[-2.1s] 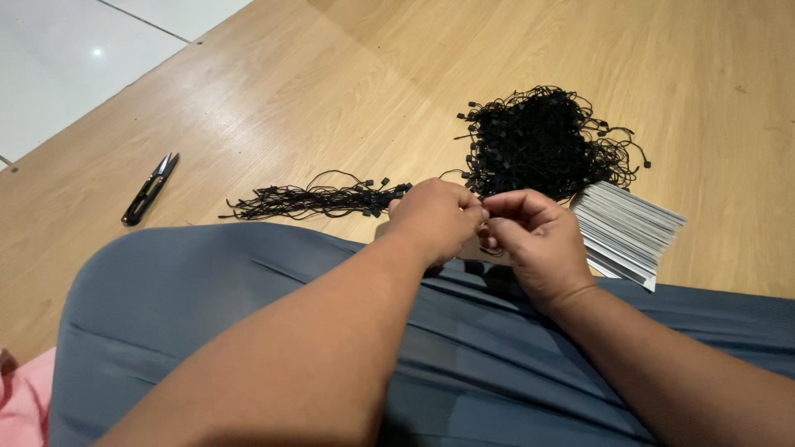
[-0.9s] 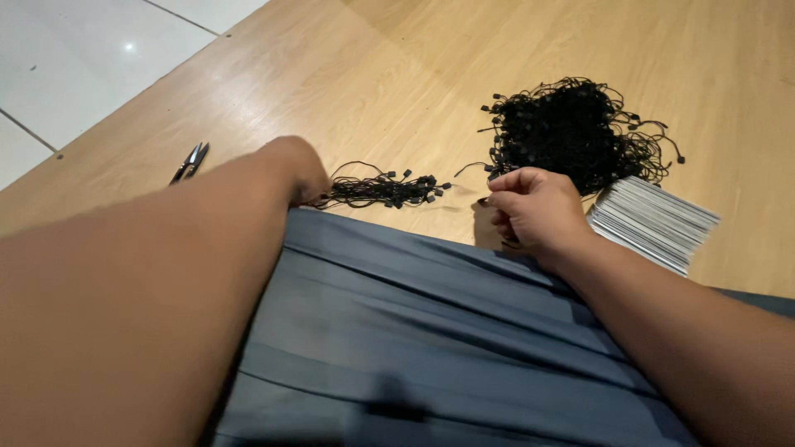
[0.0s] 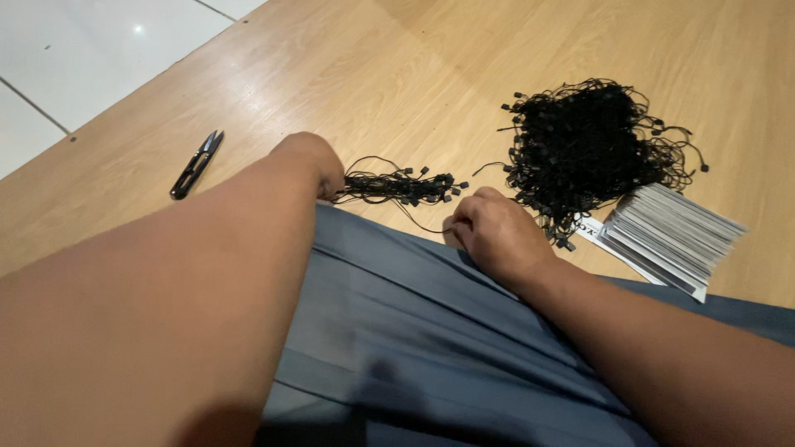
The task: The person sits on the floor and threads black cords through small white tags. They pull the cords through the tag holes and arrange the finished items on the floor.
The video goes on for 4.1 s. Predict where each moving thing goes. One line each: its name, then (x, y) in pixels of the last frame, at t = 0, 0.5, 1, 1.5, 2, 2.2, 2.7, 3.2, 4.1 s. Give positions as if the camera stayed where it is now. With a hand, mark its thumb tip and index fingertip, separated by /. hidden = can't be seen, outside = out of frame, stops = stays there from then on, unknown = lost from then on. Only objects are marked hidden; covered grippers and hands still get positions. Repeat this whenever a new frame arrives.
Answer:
black cord with plastic clasp: (395, 205) (388, 187) hidden hidden hidden hidden hidden hidden hidden
black cord with plastic clasp: hidden hidden hidden (495, 205) (515, 199) (521, 194) (522, 210) (528, 208) (514, 206)
left hand: (334, 192)/(321, 183) (330, 197)/(325, 189) (427, 209)/(418, 208) (466, 227)/(457, 230) (514, 220)/(531, 222) (522, 202)/(532, 187) (522, 214)/(530, 193) (525, 202)/(522, 200) (446, 226)/(447, 221)
right hand: (455, 227)/(457, 226) (470, 198)/(466, 190) (512, 213)/(513, 212) (504, 210)/(502, 208) (513, 194)/(508, 199) (517, 178)/(514, 177) (522, 187)/(522, 187) (534, 179)/(524, 193) (632, 196)/(619, 197)

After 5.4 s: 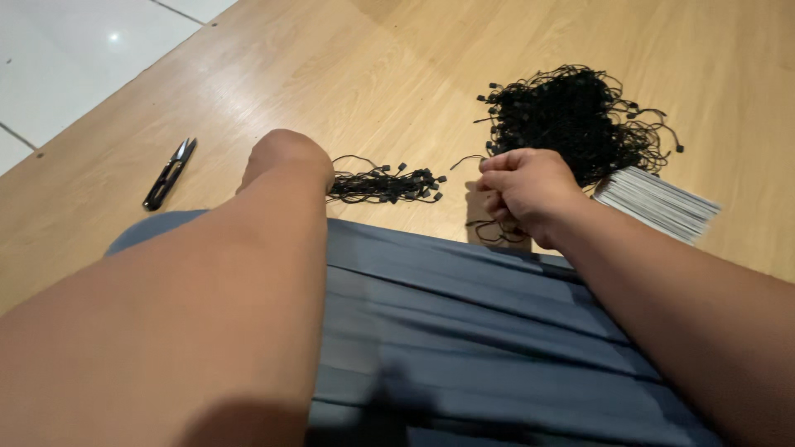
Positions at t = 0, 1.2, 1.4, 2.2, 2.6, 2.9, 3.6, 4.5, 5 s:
black cord with plastic clasp: hidden (505, 228) (512, 216) (508, 222) (509, 220) (483, 200) (381, 186) hidden hidden
left hand: (304, 165)/(303, 174) (485, 236)/(481, 240) (505, 223)/(513, 215) (508, 212)/(502, 219) (502, 222)/(496, 231) (437, 207)/(431, 214) (305, 191)/(302, 189) (461, 216)/(453, 222) (499, 242)/(503, 241)
right hand: (481, 175)/(482, 169) (513, 240)/(515, 228) (524, 236)/(518, 230) (520, 202)/(512, 206) (521, 199)/(520, 207) (535, 191)/(542, 195) (460, 189)/(460, 186) (495, 238)/(492, 232) (530, 241)/(537, 226)

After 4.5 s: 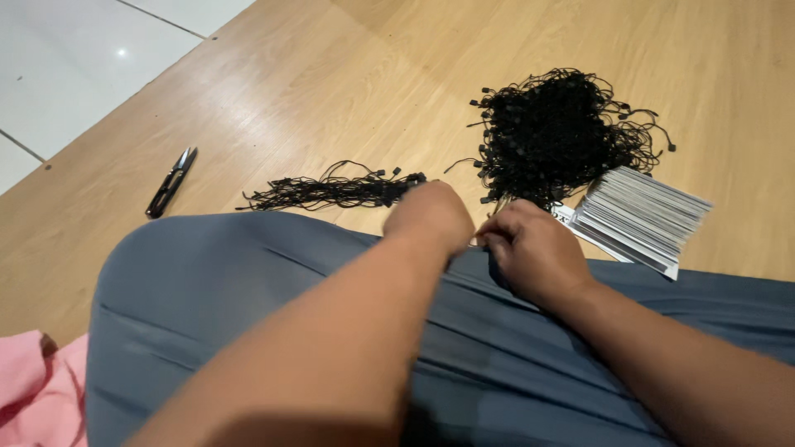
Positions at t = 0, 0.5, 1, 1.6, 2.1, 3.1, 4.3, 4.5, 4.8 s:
black cord with plastic clasp: hidden (510, 236) (512, 216) (502, 206) (451, 206) hidden hidden hidden hidden
bundle of straightened black cords: (338, 191) (338, 191) (338, 191) (338, 191) (338, 191) (338, 191) (380, 195) (372, 195) (344, 196)
left hand: (451, 217)/(445, 224) (490, 243)/(495, 242) (498, 222)/(505, 221) (463, 206)/(459, 214) (379, 196)/(377, 208) (368, 180)/(372, 191) (331, 190)/(335, 194) (325, 188)/(324, 189) (378, 173)/(370, 163)
right hand: (487, 239)/(484, 233) (522, 241)/(529, 227) (518, 229)/(519, 220) (567, 211)/(558, 200) (547, 219)/(539, 208) (544, 221)/(538, 209) (538, 236)/(543, 233) (540, 232)/(544, 231) (540, 226)/(540, 226)

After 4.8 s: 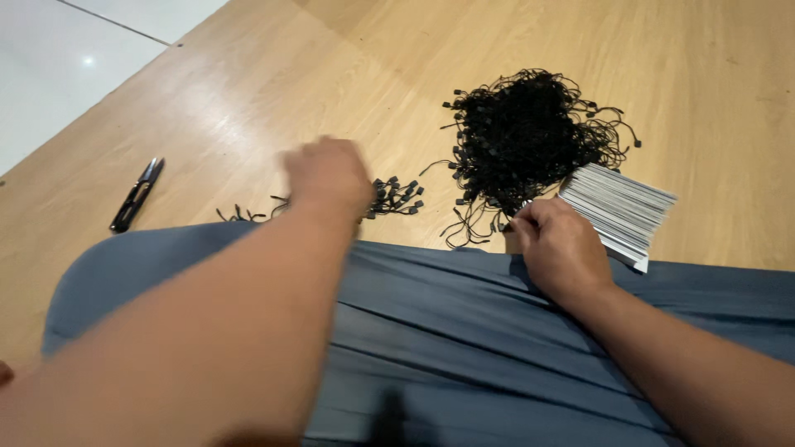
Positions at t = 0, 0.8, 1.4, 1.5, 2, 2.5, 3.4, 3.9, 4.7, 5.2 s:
black cord with plastic clasp: hidden (442, 206) (353, 196) hidden hidden hidden hidden hidden hidden hidden
black cord with plastic clasp: hidden hidden hidden hidden hidden (460, 224) (460, 201) (437, 190) hidden hidden
left hand: (353, 177)/(346, 168) (384, 212)/(373, 207) (279, 192)/(277, 195) (284, 185)/(284, 194) (413, 215)/(413, 211) (440, 218)/(450, 202) (449, 219)/(449, 224) (359, 198)/(356, 202) (340, 189)/(342, 191) (480, 221)/(496, 188)
right hand: (516, 225)/(517, 225) (524, 205)/(520, 204) (435, 191)/(424, 190) (456, 185)/(443, 178) (473, 206)/(471, 201) (479, 229)/(473, 220) (466, 196)/(473, 185) (534, 171)/(542, 160) (463, 202)/(451, 193) (471, 206)/(469, 198)

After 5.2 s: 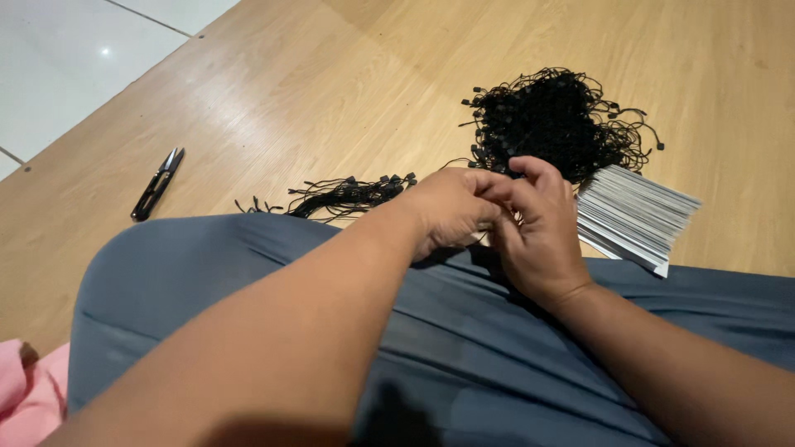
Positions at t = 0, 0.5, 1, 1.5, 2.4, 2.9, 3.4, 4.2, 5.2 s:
black cord with plastic clasp: (507, 214) (479, 193) (415, 194) (397, 203) hidden hidden hidden hidden hidden
black cord with plastic clasp: hidden hidden hidden hidden (520, 226) (472, 214) (396, 209) hidden hidden
black cord with plastic clasp: hidden hidden hidden hidden hidden hidden hidden (504, 217) (545, 215)
left hand: (502, 220)/(519, 188) (428, 220)/(432, 220) (325, 211)/(323, 211) (356, 173)/(340, 161) (514, 225)/(522, 203) (415, 214)/(409, 211) (331, 159)/(325, 162) (494, 228)/(498, 223) (536, 214)/(537, 218)
right hand: (494, 205)/(492, 197) (556, 190)/(549, 185) (480, 190)/(478, 189) (569, 195)/(558, 185) (520, 226)/(515, 218) (580, 203)/(571, 204) (490, 181)/(485, 172) (508, 220)/(512, 212) (568, 213)/(554, 195)

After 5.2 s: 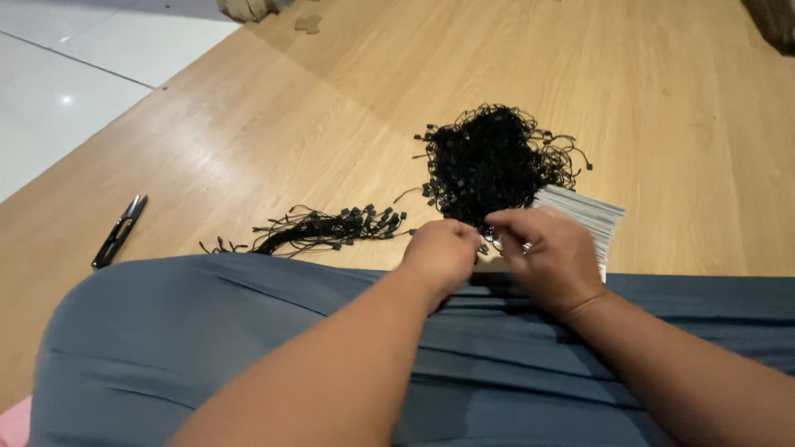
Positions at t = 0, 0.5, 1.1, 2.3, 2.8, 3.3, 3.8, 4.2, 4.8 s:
black cord with plastic clasp: (484, 236) (463, 256) (462, 246) (429, 222) (416, 215) (416, 219) hidden hidden hidden
left hand: (476, 236)/(480, 239) (466, 230)/(475, 251) (456, 240)/(458, 238) (400, 210)/(387, 233) (389, 220)/(390, 237) (397, 216)/(398, 225) (482, 256)/(469, 268) (495, 244)/(470, 271) (492, 248)/(475, 268)
right hand: (503, 233)/(490, 218) (471, 259)/(457, 247) (478, 249)/(464, 239) (524, 228)/(516, 218) (505, 243)/(498, 232) (498, 246)/(492, 236) (461, 281)/(450, 252) (476, 265)/(475, 253) (498, 262)/(487, 252)

